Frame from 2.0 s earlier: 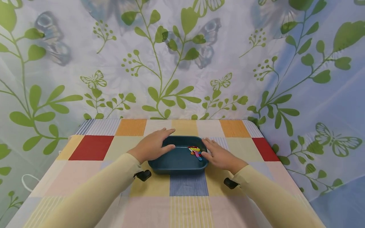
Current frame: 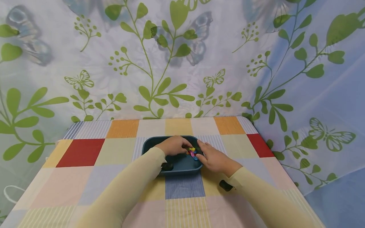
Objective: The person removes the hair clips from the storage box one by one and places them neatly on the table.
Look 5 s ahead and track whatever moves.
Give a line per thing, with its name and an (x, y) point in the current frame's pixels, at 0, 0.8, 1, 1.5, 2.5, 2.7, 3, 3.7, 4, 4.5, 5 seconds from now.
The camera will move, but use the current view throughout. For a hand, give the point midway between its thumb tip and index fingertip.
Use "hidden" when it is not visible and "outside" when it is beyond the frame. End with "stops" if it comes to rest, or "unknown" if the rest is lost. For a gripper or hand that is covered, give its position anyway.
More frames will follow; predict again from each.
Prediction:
yellow hair clip: (192, 149) (192, 149) (192, 149) (192, 149) (191, 150) (192, 148) (192, 145) (182, 138) (177, 138) (162, 134) (143, 135)
left hand: (193, 151) (192, 154) (191, 154) (191, 153) (192, 152) (193, 150) (193, 146) (184, 140) (178, 140) (170, 140) (150, 139)

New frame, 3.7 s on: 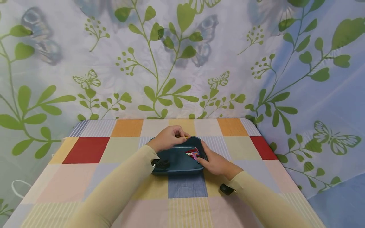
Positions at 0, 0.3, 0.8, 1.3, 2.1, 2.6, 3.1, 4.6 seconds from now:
yellow hair clip: (187, 137) (182, 137) (168, 133) (149, 134) (122, 143) (116, 148) (113, 147) (134, 150)
left hand: (188, 140) (182, 140) (174, 140) (155, 139) (126, 144) (120, 149) (116, 149) (138, 150)

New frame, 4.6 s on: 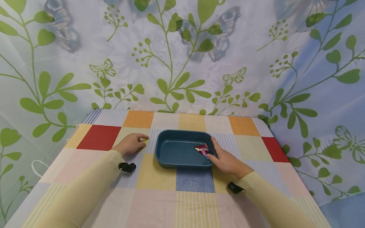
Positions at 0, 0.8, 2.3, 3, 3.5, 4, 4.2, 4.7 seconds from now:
left hand: (149, 142) (148, 144) (202, 141) (204, 147) (205, 149) stops

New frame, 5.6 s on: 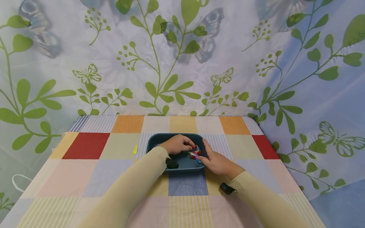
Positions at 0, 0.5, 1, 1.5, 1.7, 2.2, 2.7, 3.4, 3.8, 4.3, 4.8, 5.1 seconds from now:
red hair clip: (193, 148) (193, 146) (184, 140) (165, 135) (154, 134) (132, 139) (128, 146) (130, 147) stops
left hand: (196, 149) (195, 145) (189, 135) (168, 134) (158, 133) (136, 138) (132, 145) (134, 148) stops

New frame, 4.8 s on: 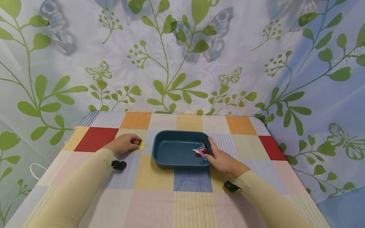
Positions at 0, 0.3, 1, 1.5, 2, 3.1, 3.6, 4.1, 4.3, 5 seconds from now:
left hand: (143, 145) (143, 145) (142, 144) (154, 128) (186, 135) (200, 147) (201, 150) stops

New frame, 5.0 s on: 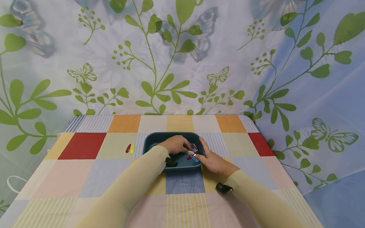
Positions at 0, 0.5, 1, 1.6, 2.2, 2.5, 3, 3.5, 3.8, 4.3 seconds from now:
white hair clip: (191, 153) (190, 150) (188, 144) (164, 135) (130, 137) (122, 135) (116, 138) (120, 141) (121, 143) (123, 147)
left hand: (193, 153) (191, 151) (189, 147) (166, 135) (135, 138) (130, 135) (121, 140) (122, 143) (124, 143) (126, 147)

